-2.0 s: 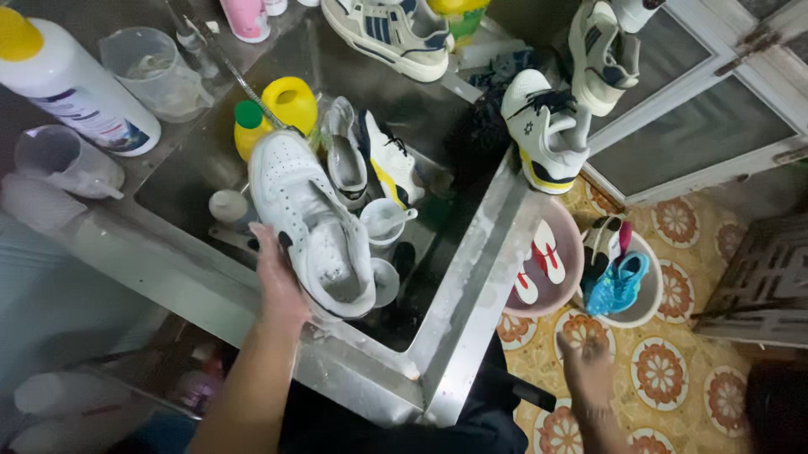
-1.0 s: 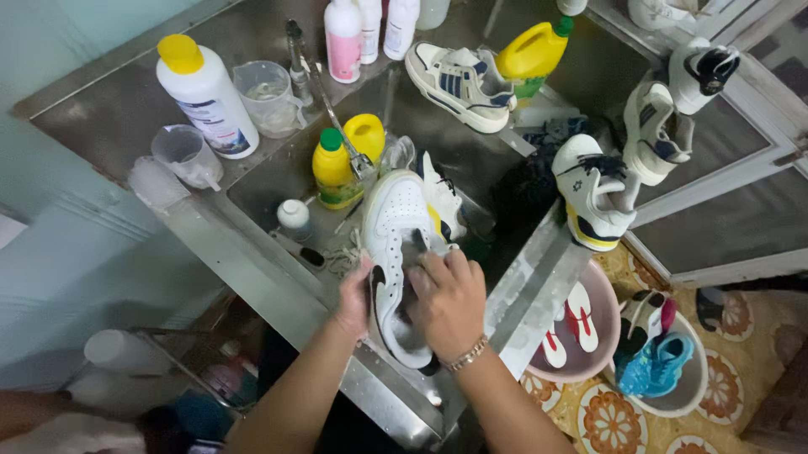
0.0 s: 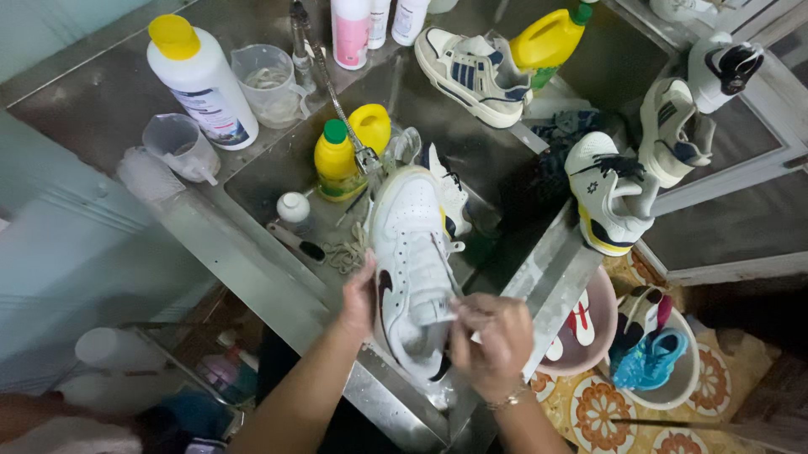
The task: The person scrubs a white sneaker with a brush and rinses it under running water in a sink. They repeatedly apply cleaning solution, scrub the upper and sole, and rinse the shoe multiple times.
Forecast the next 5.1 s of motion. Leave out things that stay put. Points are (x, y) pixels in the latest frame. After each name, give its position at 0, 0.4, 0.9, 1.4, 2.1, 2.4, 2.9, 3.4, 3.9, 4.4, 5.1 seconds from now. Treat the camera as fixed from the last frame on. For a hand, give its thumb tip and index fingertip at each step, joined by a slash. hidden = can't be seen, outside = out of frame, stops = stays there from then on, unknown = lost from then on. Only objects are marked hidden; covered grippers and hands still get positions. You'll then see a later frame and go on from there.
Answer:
white sneaker with black swoosh: (412, 271) (361, 225) (370, 228) (357, 228) (349, 234) (357, 248) (372, 252) (379, 243) (373, 236) (380, 237) (406, 242)
black spray gun with metal nozzle: (557, 429) (557, 429) (547, 402) (584, 379) (501, 320) (469, 330) (475, 324) (473, 322) (472, 320) (517, 296) (546, 296)
left hand: (366, 253)/(405, 245) (316, 224)/(343, 205) (326, 224)/(350, 206) (325, 227)/(347, 210) (334, 223)/(333, 220) (350, 230)/(330, 234) (358, 230)/(339, 248) (357, 230)/(367, 245) (357, 227)/(367, 238) (360, 234)/(375, 235) (378, 242)/(395, 238)
right hand: (452, 300)/(461, 300) (577, 391)/(584, 377) (537, 412)/(538, 384) (637, 385)/(597, 361) (494, 336)/(503, 302) (474, 340)/(469, 288) (486, 332)/(482, 276) (482, 331)/(471, 278) (478, 326)/(471, 278) (532, 294)/(502, 283) (567, 300)/(532, 292)

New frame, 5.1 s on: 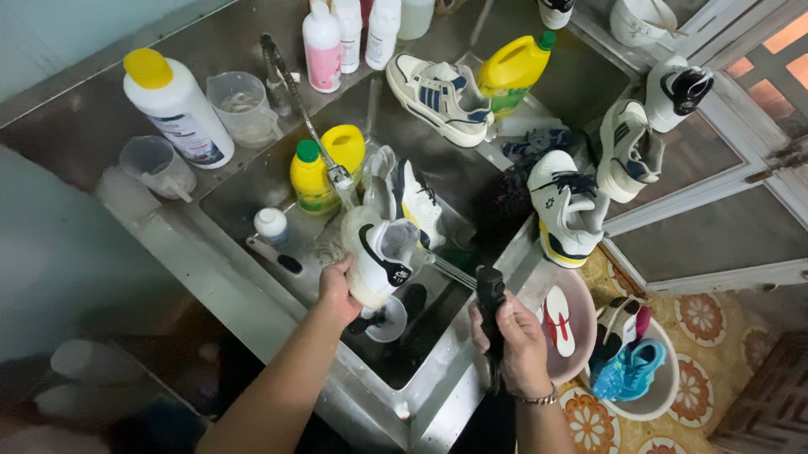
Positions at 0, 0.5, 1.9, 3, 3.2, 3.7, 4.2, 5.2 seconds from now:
white sneaker with black swoosh: (376, 255) (366, 247) (349, 228) (318, 203) (344, 214) (332, 211) (340, 212) (343, 213)
black spray gun with metal nozzle: (490, 300) (465, 292) (465, 298) (444, 291) (429, 282) (432, 287) stops
left hand: (349, 254)/(366, 251) (333, 247)/(352, 241) (333, 239)/(337, 228) (308, 228)/(310, 215) (328, 235)/(326, 219) (321, 229)/(318, 213) (329, 232)/(324, 211) (332, 233)/(326, 213)
right hand: (506, 303)/(478, 297) (480, 299)/(457, 270) (465, 297)/(449, 310) (429, 283)/(437, 302) (415, 278)/(434, 285) (416, 279)/(437, 294) (417, 282)/(435, 291) (414, 283)/(424, 276)

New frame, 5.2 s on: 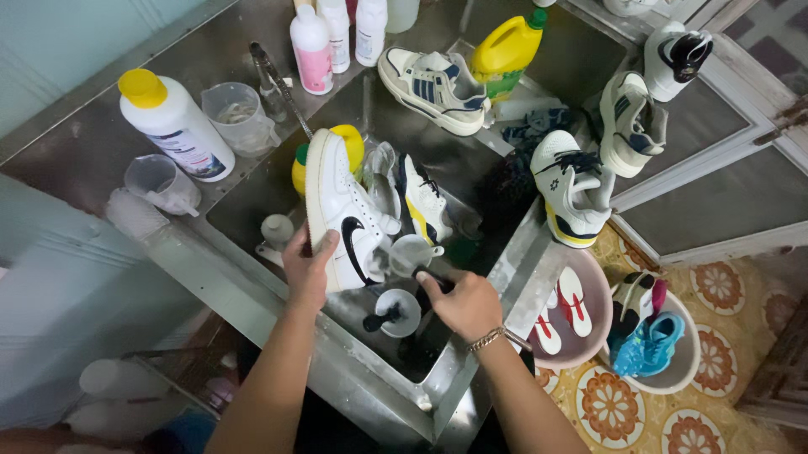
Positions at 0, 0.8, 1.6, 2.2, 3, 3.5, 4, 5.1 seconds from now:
white sneaker with black swoosh: (343, 212) (335, 213) (335, 205) (338, 206) (344, 208) (350, 213) (321, 211) (329, 209)
black spray gun with metal nozzle: (437, 282) (439, 275) (431, 277) (430, 278) (433, 269) (454, 270) (540, 305) (571, 341)
left hand: (333, 233)/(326, 213) (322, 228)/(324, 218) (322, 221)/(323, 209) (320, 219)/(323, 210) (325, 220)/(333, 211) (322, 221)/(339, 213) (298, 234)/(327, 216) (293, 229)/(324, 210)
right hand: (419, 276)/(429, 269) (418, 270)/(431, 272) (414, 271)/(426, 278) (411, 275)/(430, 286) (416, 264)/(430, 267) (438, 267)/(456, 279) (537, 311)/(521, 325) (597, 341)/(565, 328)

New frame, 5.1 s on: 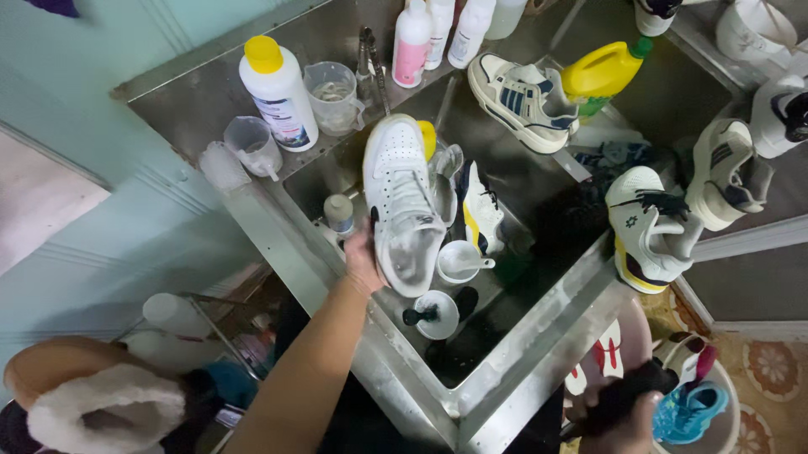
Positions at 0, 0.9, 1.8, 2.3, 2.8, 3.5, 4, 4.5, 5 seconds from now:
white sneaker with black swoosh: (401, 204) (443, 216) (442, 238) (449, 224) (449, 212) (444, 213) stops
black spray gun with metal nozzle: (627, 393) (587, 435) (586, 387) (586, 387) hidden hidden hidden hidden hidden
left hand: (364, 217)/(395, 204) (421, 251)/(425, 211) (415, 228)/(446, 231) (377, 223)/(389, 232) (440, 206)/(434, 201) (440, 208)/(439, 203) (441, 197)/(438, 195) (426, 185)/(428, 201) (439, 200)/(430, 204)
right hand: (659, 401)/(621, 377) (606, 412)/(592, 403) (529, 274)/(536, 262) (459, 210)/(446, 209) (452, 200)/(450, 203) (454, 205)/(445, 210) (453, 202)/(438, 204) stops

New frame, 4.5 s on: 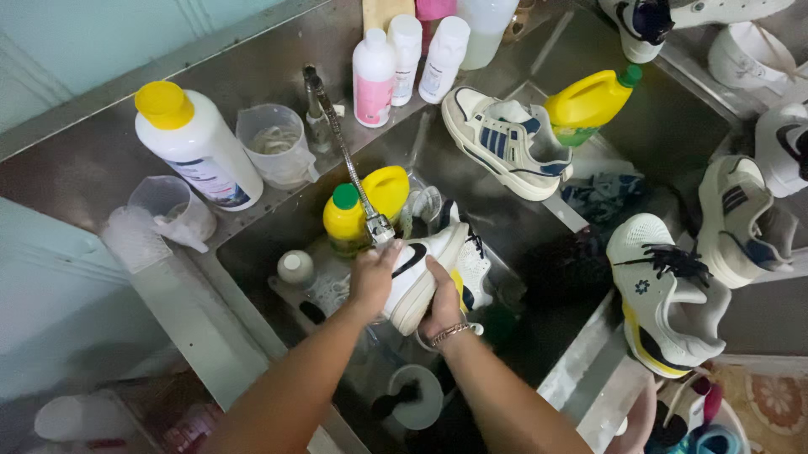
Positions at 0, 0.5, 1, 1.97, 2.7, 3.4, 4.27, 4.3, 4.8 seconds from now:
left hand: (400, 246)/(403, 262) (416, 264)/(405, 265) (418, 269)/(418, 259) (418, 265)/(414, 260) (423, 272)/(418, 268) (417, 261)/(420, 259) (422, 264)/(420, 268) (423, 266)/(421, 267) (410, 261)/(416, 266)

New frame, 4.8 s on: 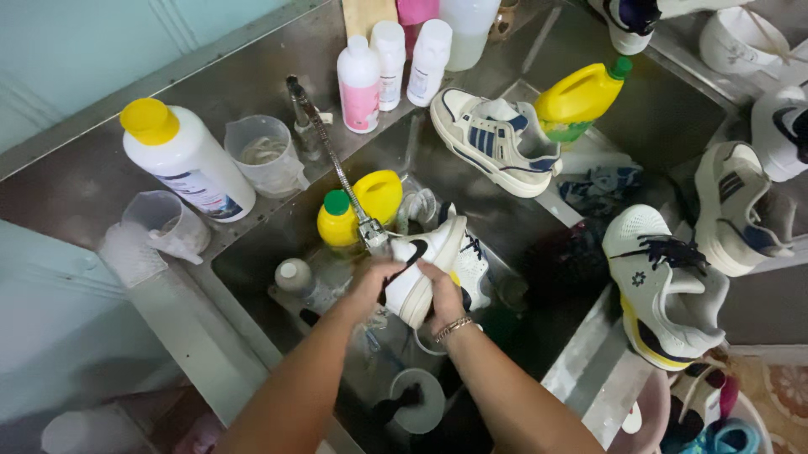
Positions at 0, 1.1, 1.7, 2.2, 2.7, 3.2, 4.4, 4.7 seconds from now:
white sneaker with black swoosh: (420, 267) (424, 269) (423, 271) (420, 272) (448, 255) (456, 250) (408, 366) (395, 353)
left hand: (405, 261)/(412, 266) (412, 259)/(413, 261) (415, 256)/(408, 263) (413, 258)/(411, 269) (410, 258)/(414, 273) (401, 259)/(416, 253) (403, 293)/(409, 287) (404, 266)/(410, 272)
right hand: (423, 261)/(417, 260) (423, 263)/(410, 263) (421, 265)/(410, 266) (420, 268)/(412, 270) (422, 273)/(471, 254) (423, 293)/(503, 249) (406, 338)/(396, 346) (384, 330)/(376, 343)

